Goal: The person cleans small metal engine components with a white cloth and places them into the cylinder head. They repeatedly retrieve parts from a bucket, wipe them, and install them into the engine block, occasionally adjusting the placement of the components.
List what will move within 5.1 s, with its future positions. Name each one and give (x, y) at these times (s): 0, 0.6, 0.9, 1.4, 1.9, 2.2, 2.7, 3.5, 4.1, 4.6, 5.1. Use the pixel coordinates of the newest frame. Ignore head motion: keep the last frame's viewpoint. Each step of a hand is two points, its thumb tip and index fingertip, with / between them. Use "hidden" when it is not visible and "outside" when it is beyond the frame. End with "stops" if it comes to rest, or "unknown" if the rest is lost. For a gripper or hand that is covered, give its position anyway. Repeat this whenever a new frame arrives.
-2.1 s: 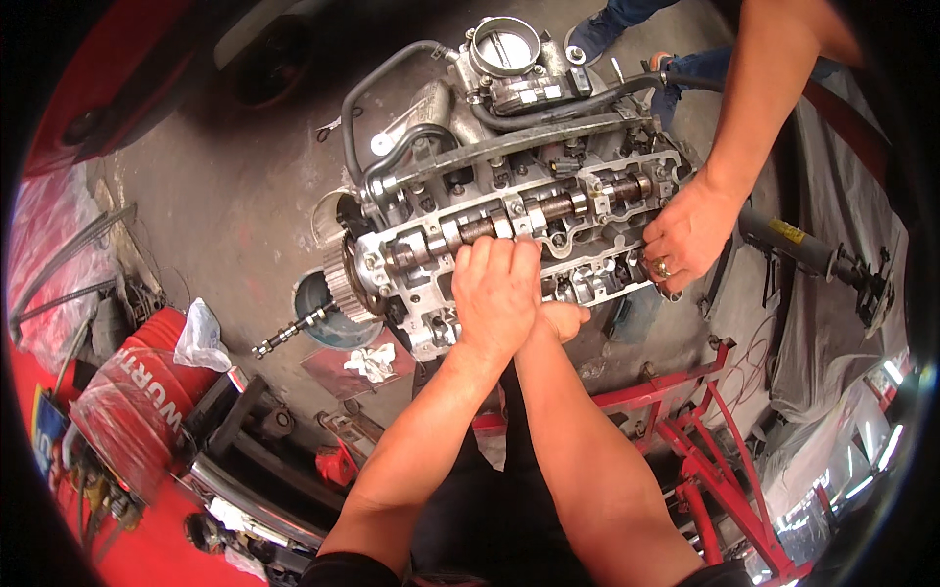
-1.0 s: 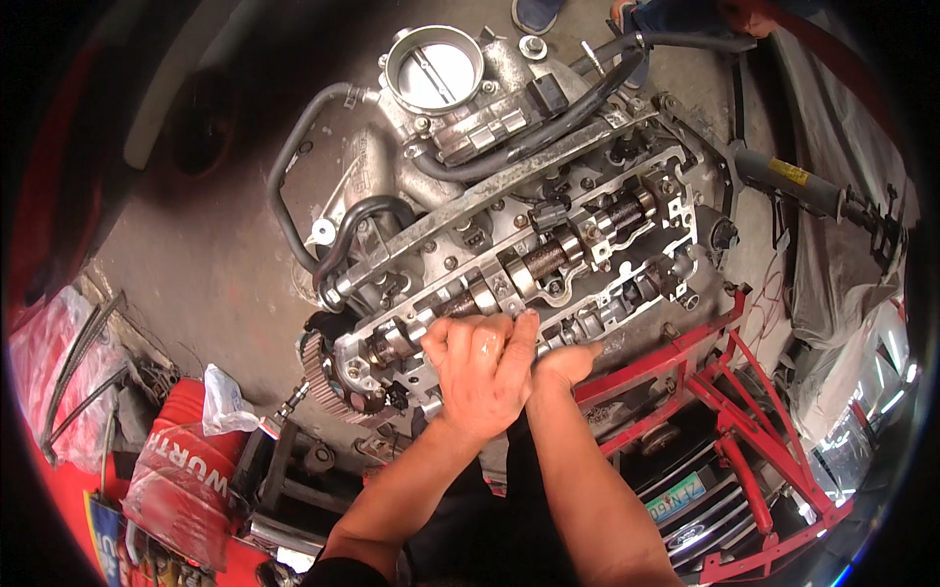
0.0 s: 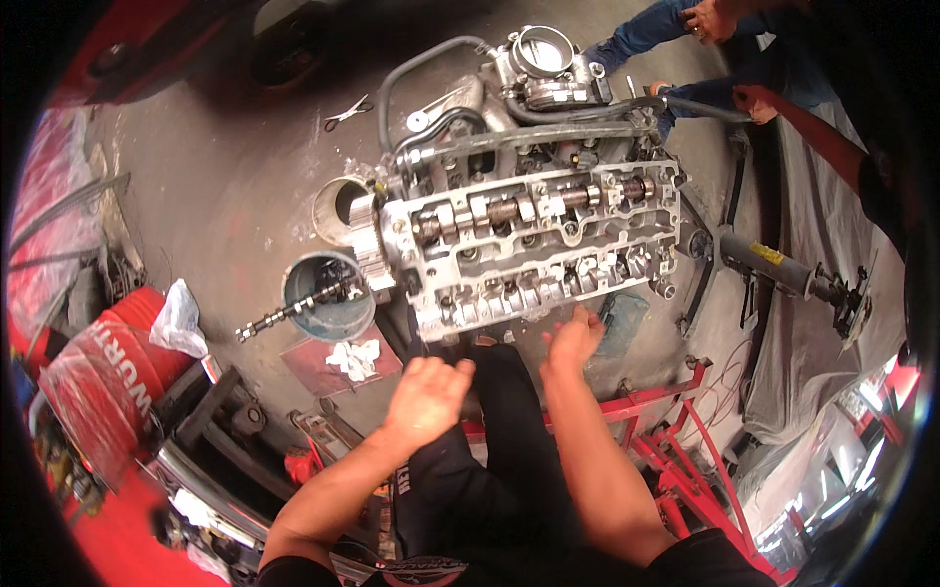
white cloth: (352, 358) (352, 358) (352, 358) (352, 358) (354, 354) (366, 344) (376, 371) (382, 372) (395, 362) stops
small metal camshaft bearing cap: hidden hidden hidden hidden hidden hidden hidden hidden (341, 312) (338, 323) (358, 292)
left hand: (454, 391)/(465, 364) (431, 504)/(429, 501) (418, 511)/(417, 509) (390, 470)/(383, 464) (371, 368)/(344, 355) (357, 355)/(353, 346) (377, 378)/(369, 370) (388, 380)/(380, 370) (402, 373)/(395, 362) stops
right hand: (583, 305)/(575, 304) (547, 207)/(569, 204) (562, 161)/(575, 145) (573, 175)/(593, 153) (374, 412)/(372, 388) (349, 354)/(365, 340) (334, 324)/(342, 315) (349, 253)/(345, 252) (340, 313)/(345, 313) (339, 327)/(341, 324) (355, 289)/(358, 284)

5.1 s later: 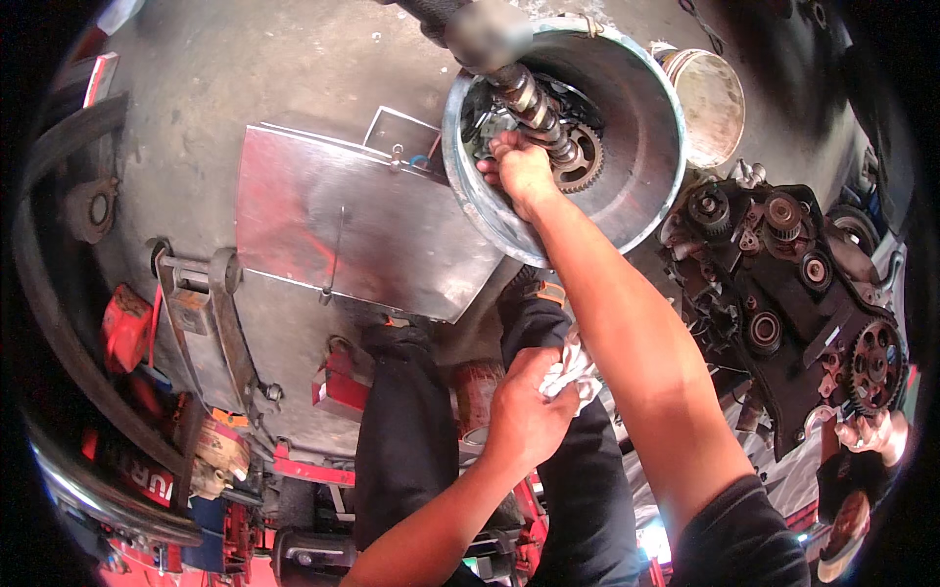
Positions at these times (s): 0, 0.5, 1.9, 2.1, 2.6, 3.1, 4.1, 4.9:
white cloth: (570, 373) (558, 355) (536, 342) (543, 353) (539, 351) (544, 333) outside (421, 476)
camshaft with sprocket: (514, 85) (514, 85) (514, 85) (514, 85) (514, 85) (514, 85) (525, 87) (464, 252)
small metal camshaft bearing cap: hidden hidden (537, 287) (543, 295) (524, 196) hidden hidden hidden
left hand: (572, 385)/(569, 357) (555, 380)/(552, 354) (507, 341)/(499, 273) (512, 347)/(506, 281) (518, 354)/(481, 287) (524, 350)/(493, 289) (347, 14)/outside (422, 474)/(378, 445)
right hand: (495, 146)/(495, 143) (500, 149)/(503, 129) (538, 310)/(538, 274) (541, 315)/(541, 278) (523, 215)/(533, 196) (494, 183)/(491, 177) (625, 296)/(619, 286) (543, 142)/(547, 142)

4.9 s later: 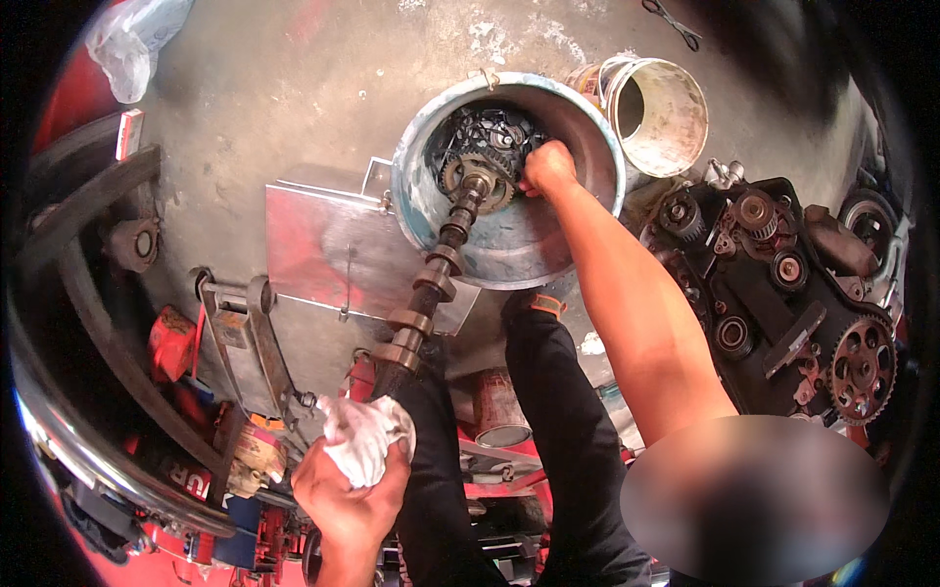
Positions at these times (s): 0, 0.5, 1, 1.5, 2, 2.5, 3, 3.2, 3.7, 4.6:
white cloth: (364, 434) (348, 535) outside (367, 537) (347, 470) (116, 491) (62, 428) (62, 417) hidden (470, 379)
camshaft with sprocket: (436, 279) (455, 320) (423, 407) (511, 365) (466, 386) (35, 383) hidden hidden hidden hidden
left hand: (390, 448)/(358, 423) (402, 528)/(346, 481) outside (384, 561)/(341, 535) (366, 489)/(339, 459) (118, 494)/(115, 486) (66, 435)/(67, 432) (66, 423)/(67, 422) unknown
right hand: (528, 165)/(534, 164) (531, 152)/(544, 147) (509, 238)/(521, 206) (598, 251)/(602, 231) (684, 313)/(731, 259) unknown

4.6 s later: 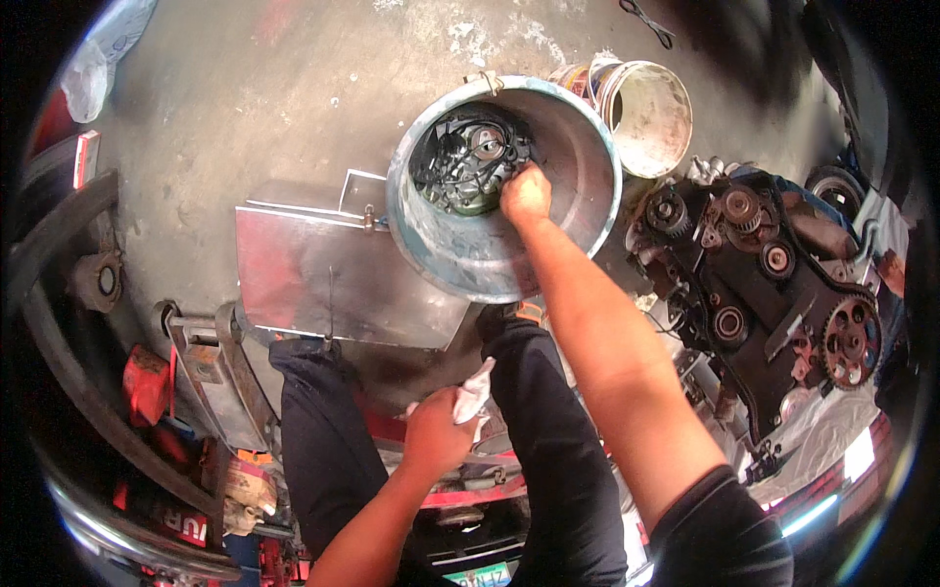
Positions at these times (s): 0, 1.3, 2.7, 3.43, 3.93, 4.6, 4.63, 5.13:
white cloth: (473, 395) (474, 379) (700, 474) outside outside outside outside outside
small metal camshaft bearing cap: hidden (534, 181) (694, 482) outside outside hidden hidden hidden
left hand: (476, 414)/(467, 398) (473, 397)/(469, 379) (685, 498)/(692, 463) outside outside outside outside outside
right hand: (513, 180)/(518, 174) (521, 193)/(543, 176) (671, 506)/(698, 474) outside outside outside outside outside

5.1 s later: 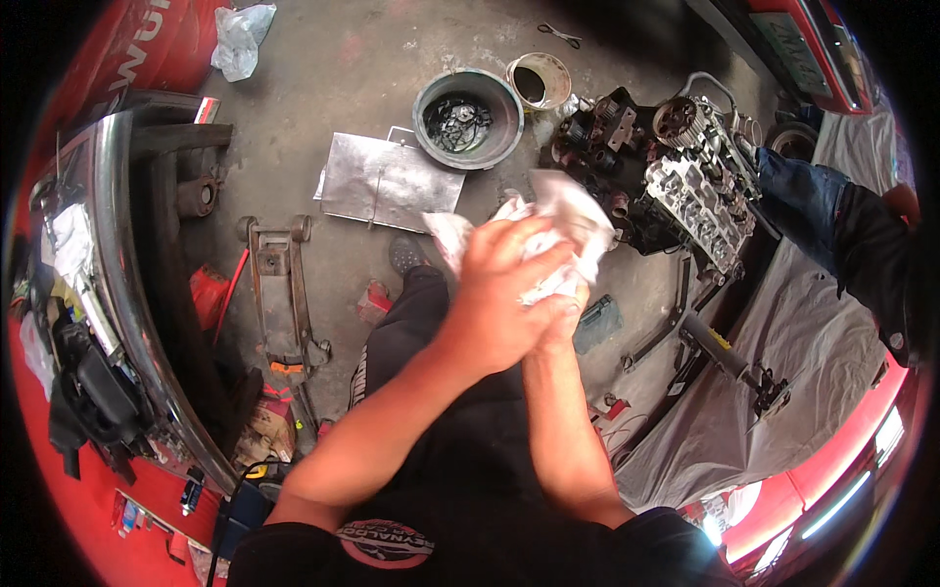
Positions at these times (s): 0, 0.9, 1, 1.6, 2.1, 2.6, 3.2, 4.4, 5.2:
white cloth: (552, 235) (634, 265) (643, 266) (572, 247) (536, 226) (540, 237) (569, 259) (571, 252) (520, 231)
small metal camshaft bearing cap: hidden (625, 300) (635, 296) (592, 249) (551, 231) (569, 238) hidden hidden (567, 245)
left hand: (540, 277)/(541, 245) (630, 285)/(632, 262) (635, 281)/(640, 265) (578, 244)/(578, 234) (546, 212)/(544, 214) (543, 228)/(552, 221) (564, 272)/(571, 262) (554, 267)/(572, 253) (522, 236)/(525, 224)
right hand: (579, 253)/(546, 229) (640, 274)/(620, 250) (646, 275)/(628, 252) (602, 236)/(592, 238) (564, 219)/(548, 213) (574, 228)/(563, 230) (586, 236)/(570, 244) (577, 231)/(566, 235) (581, 229)/(559, 239)

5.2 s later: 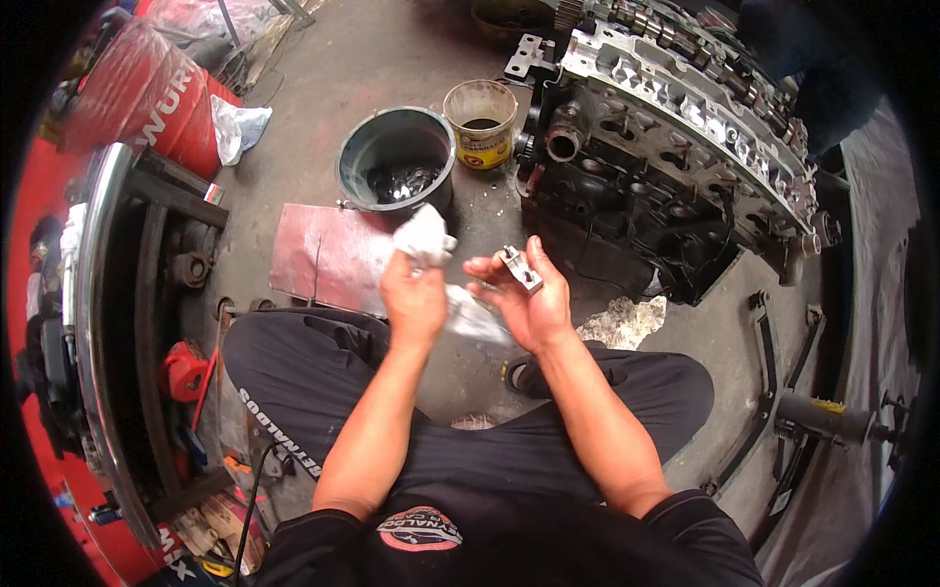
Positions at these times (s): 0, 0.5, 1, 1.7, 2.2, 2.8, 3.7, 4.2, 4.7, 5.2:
white cloth: (432, 257) (419, 272) (521, 260) (513, 261) (425, 249) (491, 250) (487, 288) (549, 262) (538, 243) (416, 115)
small metal camshaft bearing cap: (520, 270) (518, 268) hidden hidden hidden hidden (520, 258) (538, 257) (557, 256) (577, 254)
left hand: (438, 264)/(440, 244) (396, 234)/(411, 221) (524, 284)/(524, 251) (519, 294)/(513, 269) (393, 208)/(394, 198) (488, 287)/(484, 253) (493, 301)/(489, 266) (523, 278)/(536, 238) (511, 229)/(515, 223) (374, 118)/(385, 96)
right hand: (538, 239)/(498, 258) (528, 232)/(511, 245) (559, 234)/(504, 264) (554, 256)/(534, 210) (478, 301)/(472, 271) (528, 248)/(493, 239) (540, 243)/(505, 229) (564, 245)/(531, 233) (572, 237)/(535, 213) (616, 227)/(568, 221)

